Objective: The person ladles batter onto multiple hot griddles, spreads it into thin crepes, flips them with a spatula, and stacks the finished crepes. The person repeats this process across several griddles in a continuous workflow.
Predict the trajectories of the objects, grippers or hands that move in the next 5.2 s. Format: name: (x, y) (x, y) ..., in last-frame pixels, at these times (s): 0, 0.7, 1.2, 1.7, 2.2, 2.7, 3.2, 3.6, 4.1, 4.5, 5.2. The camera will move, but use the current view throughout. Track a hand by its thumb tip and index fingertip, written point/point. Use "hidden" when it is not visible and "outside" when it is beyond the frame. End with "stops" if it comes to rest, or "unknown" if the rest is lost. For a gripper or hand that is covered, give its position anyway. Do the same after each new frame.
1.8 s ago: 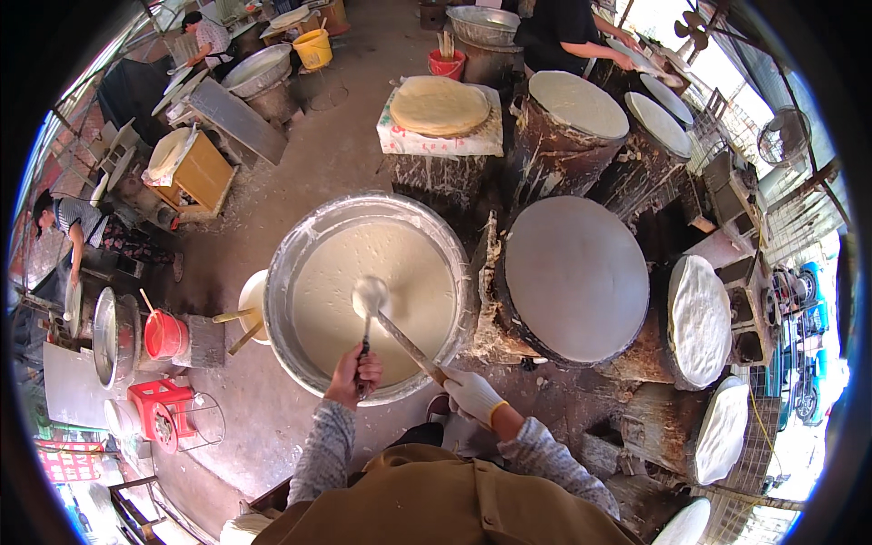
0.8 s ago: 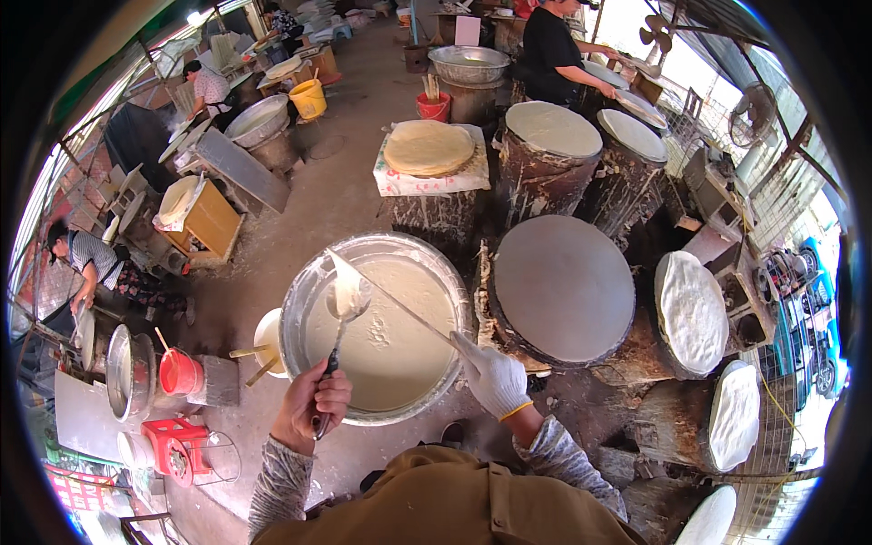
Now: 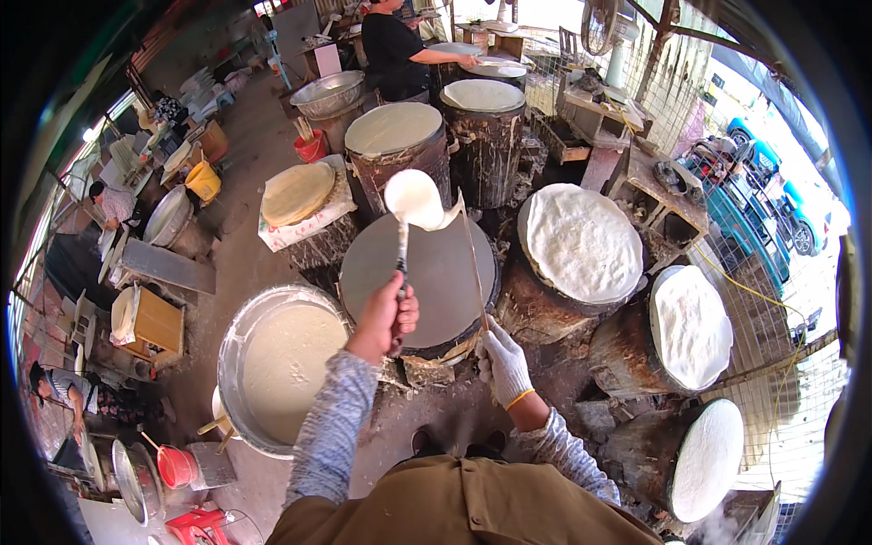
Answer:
metal ladle with dark handle: (403, 245) (326, 214) (268, 310) (283, 331) (287, 346) (293, 362) (298, 364) (308, 369) (330, 373) (331, 390) (295, 401)
long wooden spatula: (476, 266) (474, 252) (451, 261) (421, 261) (439, 270) (465, 249) (430, 244) (452, 253) (418, 281) (465, 284) (444, 344)
left hand: (398, 270)/(405, 293) (338, 251)/(340, 263) (275, 339)/(286, 355) (284, 357)/(292, 370) (288, 375)/(298, 389) (299, 395)/(311, 409) (306, 397)/(318, 412) (313, 402)/(328, 417) (333, 406)/(348, 423) (336, 421)/(351, 437) (297, 431)/(309, 448)
right hand: (487, 334)/(485, 318) (488, 296)/(487, 272) (464, 307)/(465, 293) (443, 295)/(445, 286) (463, 294)/(463, 282) (486, 268)/(485, 263) (471, 256)/(469, 262) (478, 255)/(475, 257) (471, 274)/(464, 275) (523, 294)/(510, 285) (454, 386)/(454, 387)

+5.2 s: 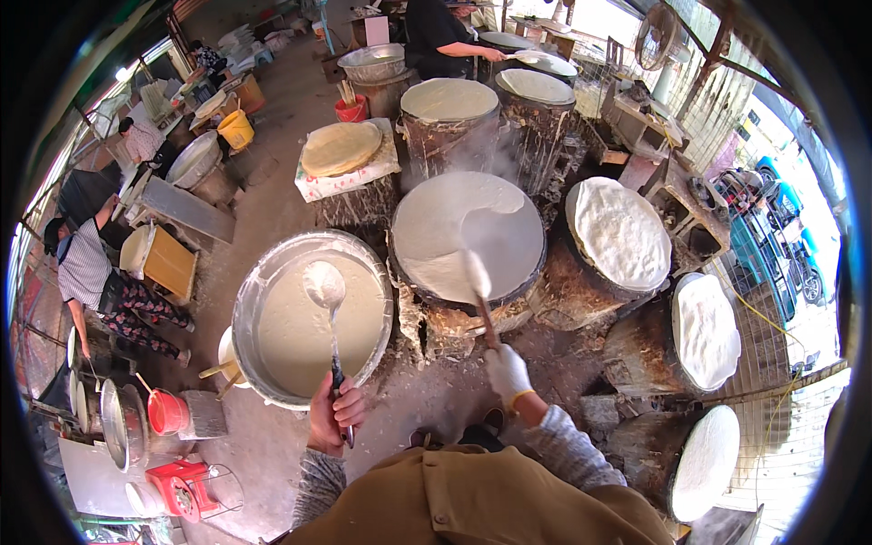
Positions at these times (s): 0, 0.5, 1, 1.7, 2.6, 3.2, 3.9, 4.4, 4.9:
metal ladle with dark handle: (332, 338) (337, 335) (359, 329) (392, 328) (403, 333) (429, 270) (331, 311) (278, 360) (293, 299)
long wooden spatula: (482, 307) (485, 298) (517, 294) (528, 228) (509, 255) (520, 272) (477, 278) (500, 320) (595, 325)
left hand: (329, 371)/(340, 391) (331, 368)/(341, 388) (352, 363)/(363, 382) (386, 360)/(399, 378) (392, 362)/(402, 385) (431, 287)/(440, 304) (333, 332)/(342, 354) (291, 384)/(299, 390) (303, 311)/(314, 339)
right hand: (487, 349)/(486, 351) (491, 341)/(496, 347) (528, 337)/(532, 341) (549, 247)/(554, 266) (523, 297)/(520, 289) (536, 303)/(532, 296) (511, 317)/(511, 306) (506, 381)/(514, 367) (579, 378)/(584, 374)

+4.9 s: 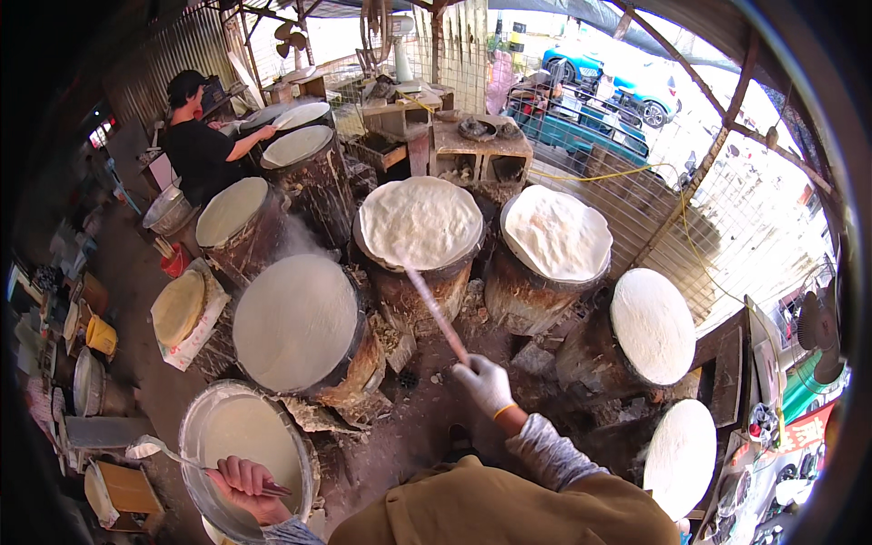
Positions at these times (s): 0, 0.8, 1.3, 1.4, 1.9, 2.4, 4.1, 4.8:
metal ladle with dark handle: (195, 465) (231, 424) (246, 431) (245, 442) (242, 444) (215, 443) outside outside
long wooden spatula: (439, 316) (504, 211) (355, 209) (350, 236) (337, 228) (348, 239) hidden outside
large thin crepe: (556, 234) (559, 224) (425, 208) (420, 213) (418, 214) (427, 219) outside outside
left hand: (207, 469)/(230, 484) (251, 441)/(269, 429) (268, 449)/(283, 432) (269, 460)/(285, 443) (261, 461)/(274, 443) (235, 462)/(248, 450) outside outside
right hand: (458, 368)/(464, 359) (537, 231)/(542, 230) (390, 212)/(394, 213) (376, 238)/(387, 239) (371, 238)/(390, 237) (368, 241)/(384, 232) unknown

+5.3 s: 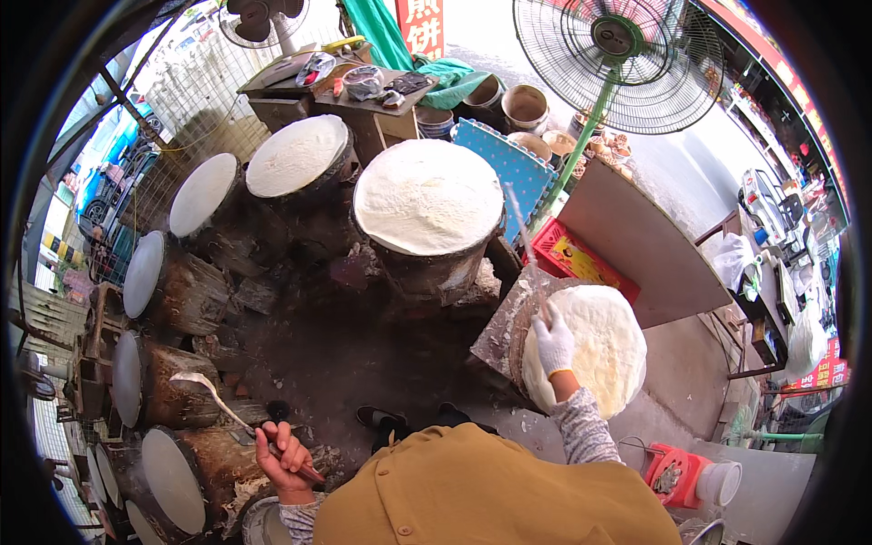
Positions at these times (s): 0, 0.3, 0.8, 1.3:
metal ladle with dark handle: (234, 414) (228, 441) (232, 427) (234, 424)
long wooden spatula: (526, 245) (457, 242) (430, 231) (428, 249)
left hand: (254, 427)/(270, 429) (252, 451)/(265, 451) (255, 442)/(269, 442) (259, 440)/(273, 440)
right hand: (540, 320)/(550, 307) (482, 288)/(482, 268) (454, 272)/(454, 256) (465, 289)/(461, 273)

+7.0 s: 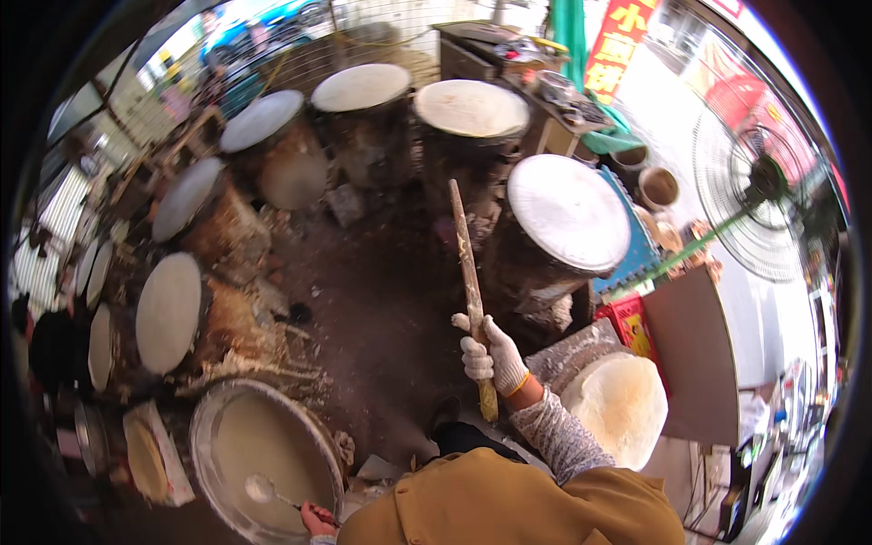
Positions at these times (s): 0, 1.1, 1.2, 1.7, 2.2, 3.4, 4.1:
metal ladle with dark handle: (286, 501) (298, 522) (299, 522) (303, 522) (300, 520) (301, 515) (270, 497)
long wooden spatula: (470, 286) outside outside hidden hidden (397, 453) (296, 380)
left hand: (303, 503)/(313, 511) (317, 533)/(329, 540) (317, 533)/(329, 539) (318, 528)/(331, 533) (318, 529)/(331, 535) (318, 530)/(330, 532) (295, 503)/(306, 505)
right hand: (493, 317)/(463, 322) outside (376, 541)/(372, 540) (377, 535)/(383, 533) (372, 538)/(376, 533) (430, 469)/(410, 450) (366, 397)/(358, 390)

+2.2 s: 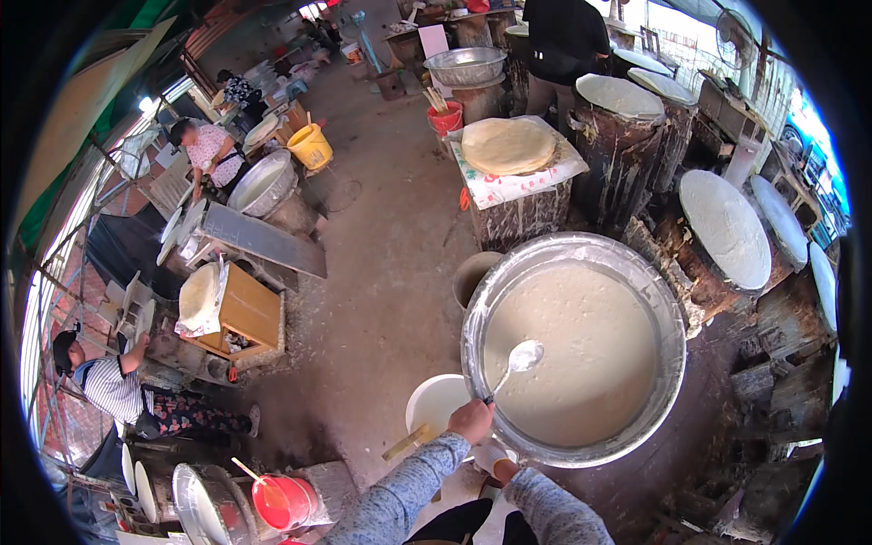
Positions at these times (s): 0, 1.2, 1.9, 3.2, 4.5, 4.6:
metal ladle with dark handle: (504, 379) (498, 369) (572, 369) (634, 360) (759, 310) (763, 302)
long wooden spatula: hidden (631, 533) (719, 431) (683, 354) (745, 273) (743, 267)
left hand: (495, 403)/(481, 414) (480, 391)/(471, 400) (565, 405)/(561, 418) (630, 370)/(640, 383) (758, 329)/(766, 344) (762, 318)/(770, 334)
right hand: (464, 452)/(467, 453) outside/(627, 540) (702, 510)/(698, 493) (713, 363)/(701, 359) (770, 308)/(764, 286) (770, 308)/(765, 286)

